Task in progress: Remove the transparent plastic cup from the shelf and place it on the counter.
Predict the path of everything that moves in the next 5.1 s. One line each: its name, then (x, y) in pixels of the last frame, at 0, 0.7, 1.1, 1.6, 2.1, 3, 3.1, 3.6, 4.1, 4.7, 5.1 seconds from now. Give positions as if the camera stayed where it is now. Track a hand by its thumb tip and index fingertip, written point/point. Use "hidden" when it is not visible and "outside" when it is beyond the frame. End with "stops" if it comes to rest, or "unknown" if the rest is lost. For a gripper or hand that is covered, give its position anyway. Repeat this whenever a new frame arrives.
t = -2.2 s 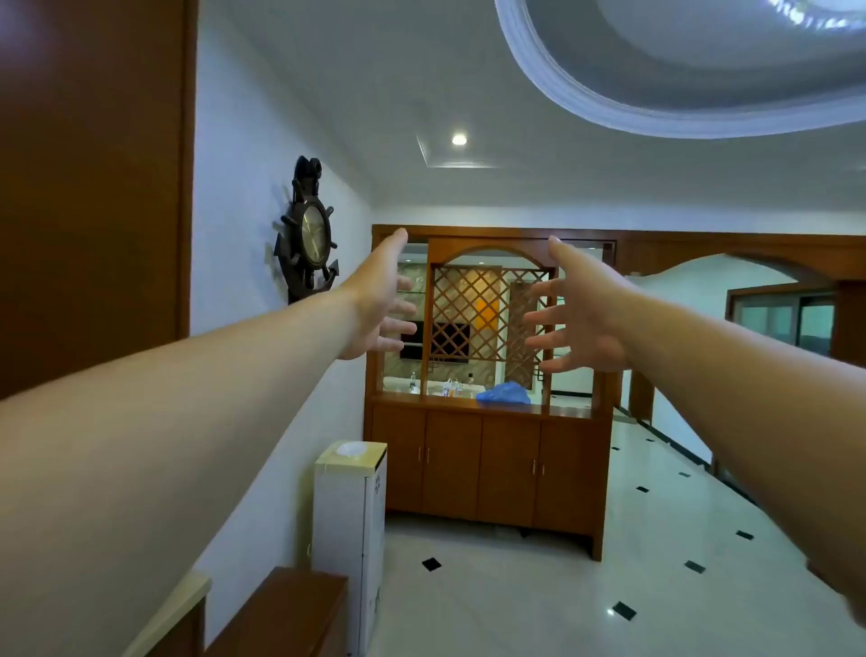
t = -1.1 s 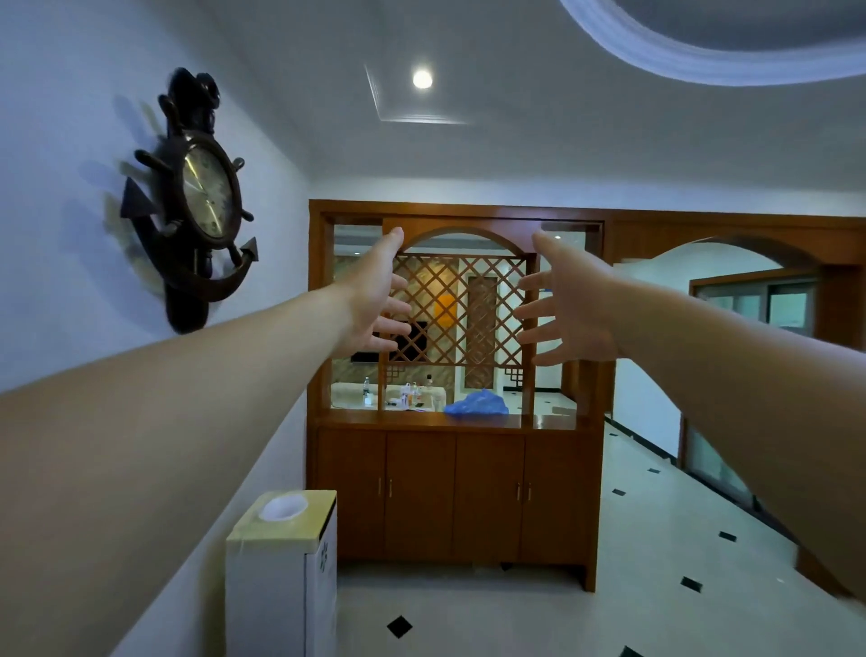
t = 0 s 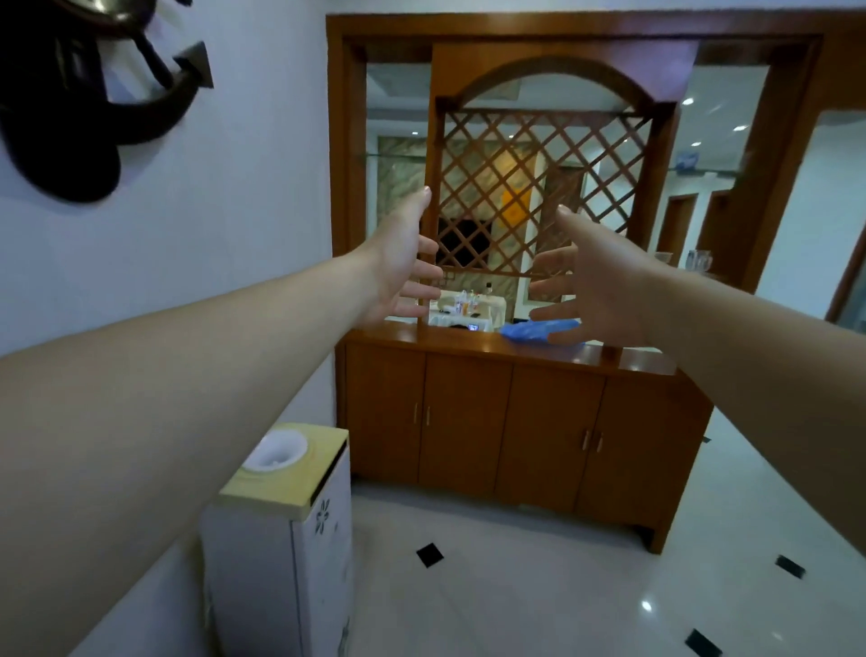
left hand: (429, 192)/(441, 250) (463, 182)/(473, 217) (518, 192)/(524, 219) (575, 188)/(577, 212) (608, 193)/(614, 211) (668, 203)/(672, 218) (673, 202)/(676, 217) (674, 215)/(673, 231) (669, 226)/(668, 241) (664, 235)/(654, 248) (662, 238)/(651, 250)
right hand: (553, 217)/(533, 266) (531, 187)/(528, 219) (570, 197)/(565, 222) (621, 196)/(613, 217) (645, 200)/(638, 218) (700, 208)/(695, 223) (707, 208)/(701, 223) (705, 220)/(694, 235) (698, 229)/(688, 244) (692, 240)/(681, 252) (690, 242)/(675, 253)

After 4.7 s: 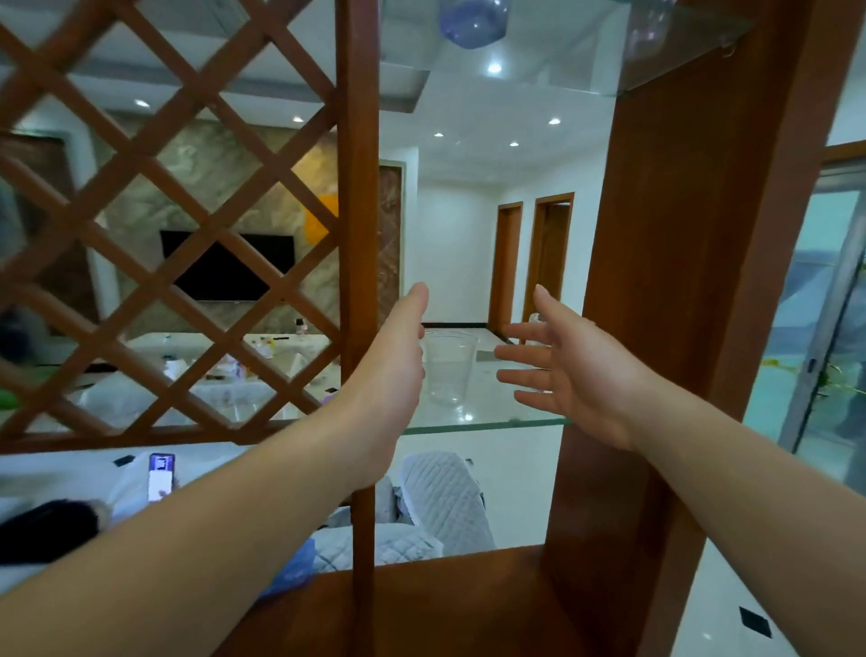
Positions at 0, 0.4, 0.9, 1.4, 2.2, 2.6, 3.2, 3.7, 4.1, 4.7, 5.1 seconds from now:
transparent plastic cup: (448, 368) (448, 368) (448, 368) (448, 368) (450, 349) (465, 350) (471, 415) (476, 510) (461, 525) (426, 605) (428, 629)
left hand: (424, 281)/(414, 322) (423, 289)/(411, 327) (421, 295)/(409, 339) (424, 290)/(424, 330) (430, 281)/(429, 321) (430, 275)/(443, 320) (408, 346)/(439, 374) (419, 476)/(446, 477) (414, 506)/(446, 510) (394, 588)/(414, 584) (399, 616)/(418, 611)
right hand: (533, 293)/(502, 331) (526, 298)/(487, 332) (522, 298)/(475, 331) (519, 290)/(468, 329) (516, 286)/(467, 319) (544, 284)/(487, 318) (561, 357)/(505, 372) (552, 468)/(509, 472) (519, 484)/(488, 494) (468, 559)/(445, 570) (468, 582)/(446, 596)

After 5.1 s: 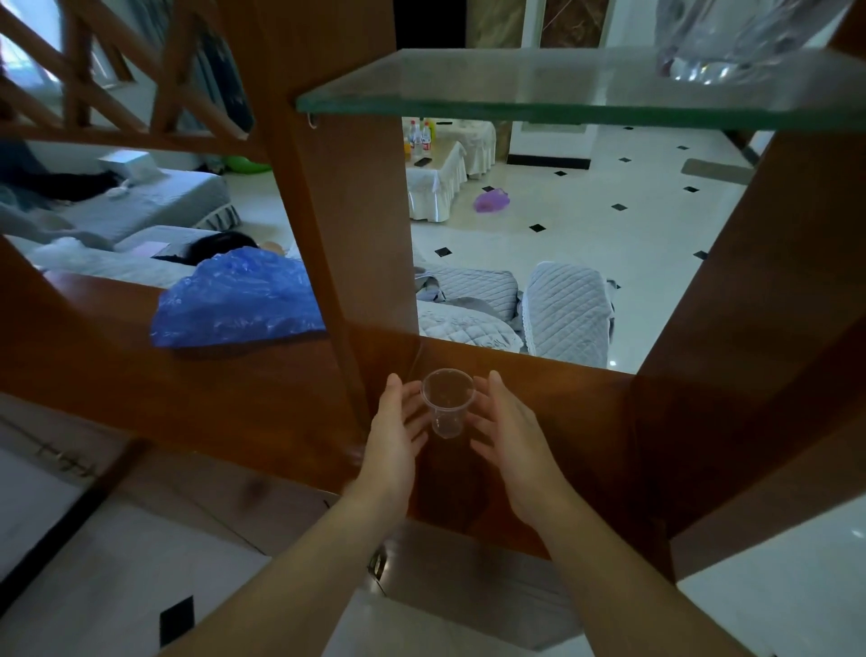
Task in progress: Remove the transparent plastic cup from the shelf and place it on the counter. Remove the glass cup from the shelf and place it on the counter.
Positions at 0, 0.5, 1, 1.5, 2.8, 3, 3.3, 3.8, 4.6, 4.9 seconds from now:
glass mug with handle: (737, 38) (737, 38) (737, 38) (737, 38) (737, 38) (737, 38) (737, 38) (705, 20) (671, 28) (674, 25)
left hand: (395, 377)/(430, 382) (395, 387)/(424, 394) (374, 394)/(401, 401) (325, 359)/(382, 376) outside outside outside outside outside outside
right hand: (490, 375)/(466, 380) (482, 383)/(461, 388) (516, 388)/(503, 389) (521, 425)/(512, 405) unknown

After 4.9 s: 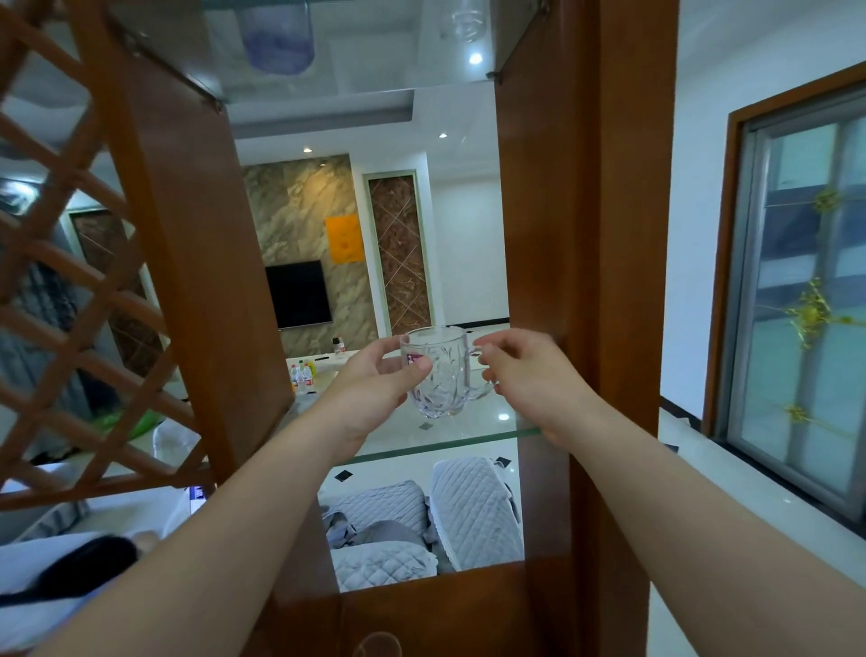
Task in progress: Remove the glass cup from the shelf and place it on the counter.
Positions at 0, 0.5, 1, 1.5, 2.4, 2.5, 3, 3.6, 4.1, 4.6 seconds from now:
glass mug with handle: (440, 370) (432, 373) (409, 356) (365, 377) (329, 552) (333, 561) (275, 621) outside outside outside
left hand: (431, 361)/(416, 343) (417, 365)/(402, 344) (387, 346)/(373, 322) (336, 367)/(320, 341) (252, 597)/(265, 511) (260, 602)/(269, 521) outside/(212, 608) outside outside outside
right hand: (487, 342)/(472, 340) (481, 338)/(475, 339) (461, 321)/(449, 323) (423, 336)/(411, 336) (401, 520)/(393, 506) (398, 536)/(390, 521) (341, 594)/(329, 581) outside/(244, 654) outside outside

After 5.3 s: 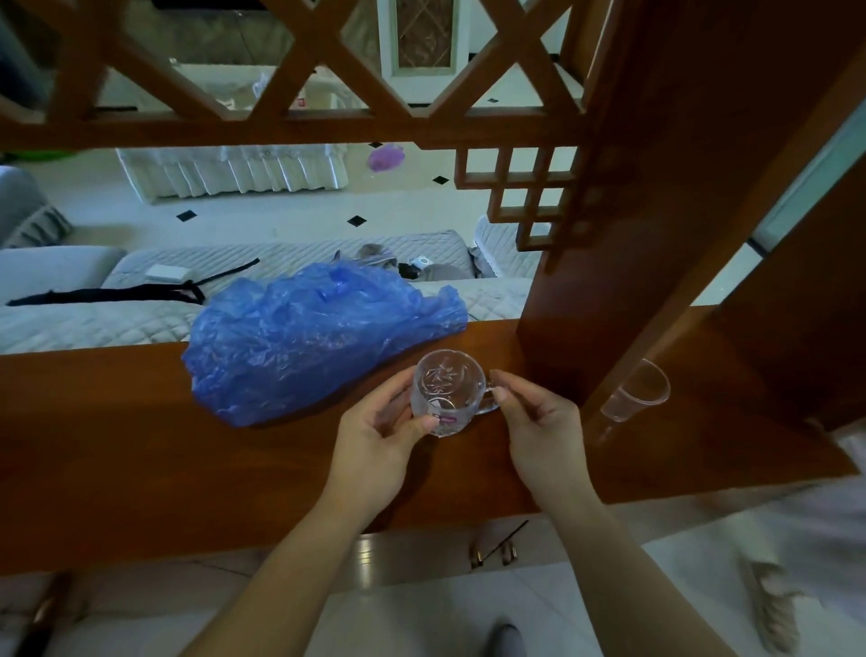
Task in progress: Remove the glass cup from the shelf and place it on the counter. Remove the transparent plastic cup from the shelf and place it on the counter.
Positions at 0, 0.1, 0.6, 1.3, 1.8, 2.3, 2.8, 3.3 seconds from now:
left hand: (433, 420)/(428, 365) (432, 417)/(424, 363) (429, 422)/(419, 374) (429, 420)/(416, 372) (425, 420)/(420, 391) (504, 437)/(501, 413) (821, 419)/(782, 392) outside
right hand: (501, 389)/(495, 369) (500, 387)/(494, 365) (495, 388)/(490, 363) (500, 391)/(497, 366) (537, 403)/(528, 379) (686, 432)/(646, 402) outside outside

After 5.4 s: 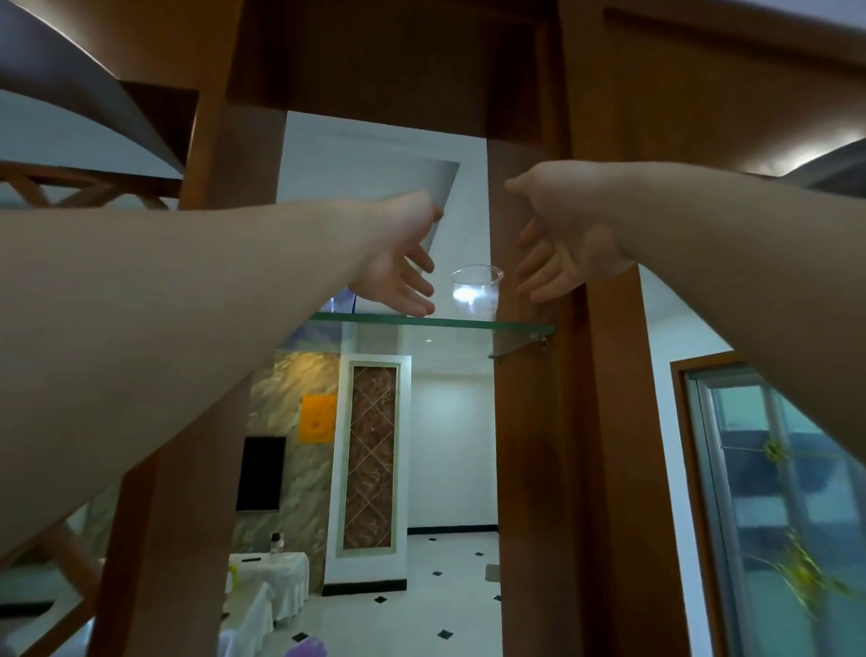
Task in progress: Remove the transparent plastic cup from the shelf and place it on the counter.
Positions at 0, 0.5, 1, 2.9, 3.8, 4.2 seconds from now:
transparent plastic cup: (476, 291) (476, 291) (476, 291) outside outside outside
left hand: (441, 220)/(433, 274) (448, 227)/(442, 290) (450, 233)/(442, 290) outside outside outside

